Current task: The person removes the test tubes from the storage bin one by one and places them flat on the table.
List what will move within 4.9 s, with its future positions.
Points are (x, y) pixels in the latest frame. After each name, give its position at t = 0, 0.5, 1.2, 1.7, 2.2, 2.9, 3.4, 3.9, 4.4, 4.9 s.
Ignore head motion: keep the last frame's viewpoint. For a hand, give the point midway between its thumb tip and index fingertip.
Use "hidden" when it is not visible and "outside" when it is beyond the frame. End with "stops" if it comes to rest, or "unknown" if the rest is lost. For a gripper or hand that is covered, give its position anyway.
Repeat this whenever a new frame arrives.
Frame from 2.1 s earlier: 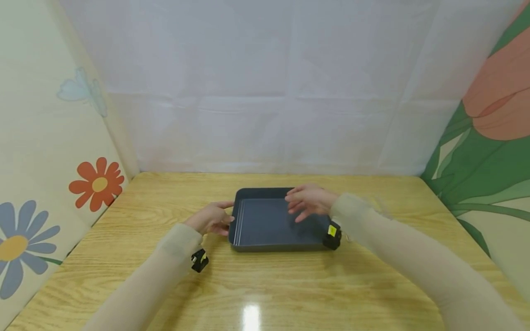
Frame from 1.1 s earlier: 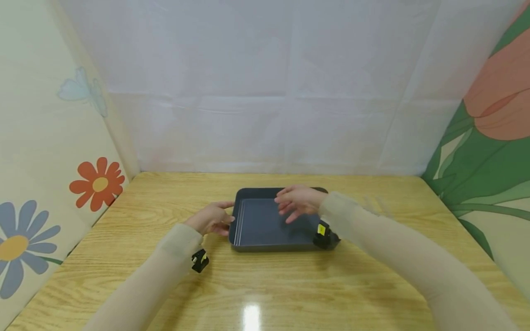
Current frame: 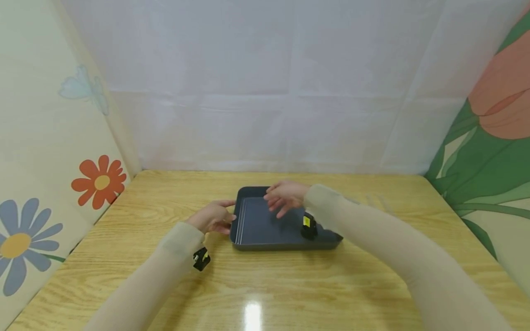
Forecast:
clear test tube: (242, 221) (242, 221) (242, 221) (242, 221) (242, 221) (241, 219) (250, 213) (257, 211) (265, 212) (276, 210)
right hand: (256, 195) (248, 197) (239, 205) (237, 209) (235, 208) (228, 214) (235, 197) (240, 191) (247, 193) (258, 190)

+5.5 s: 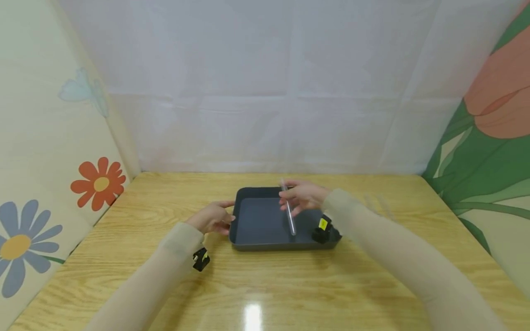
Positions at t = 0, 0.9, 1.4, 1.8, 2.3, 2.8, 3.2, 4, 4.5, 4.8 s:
clear test tube: (288, 208) (296, 209) (303, 210) (307, 209) (313, 210) (319, 209) (322, 209) (334, 210) (341, 210) (343, 211)
right hand: (270, 190) (278, 191) (284, 192) (289, 191) (295, 191) (301, 190) (304, 190) (316, 191) (321, 193) (324, 193)

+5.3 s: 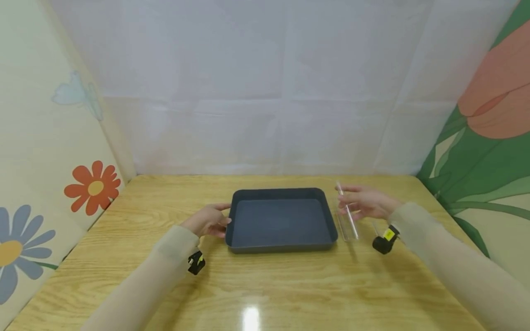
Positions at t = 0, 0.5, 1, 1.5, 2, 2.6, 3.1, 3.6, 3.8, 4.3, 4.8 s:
clear test tube: (348, 211) (353, 213) (359, 214) (364, 213) (370, 215) (375, 215) (380, 215) (387, 216) (389, 215) (395, 215) (402, 215)
right hand: (328, 193) (334, 195) (340, 196) (345, 197) (350, 198) (356, 198) (361, 198) (370, 199) (372, 198) (378, 198) (385, 199)

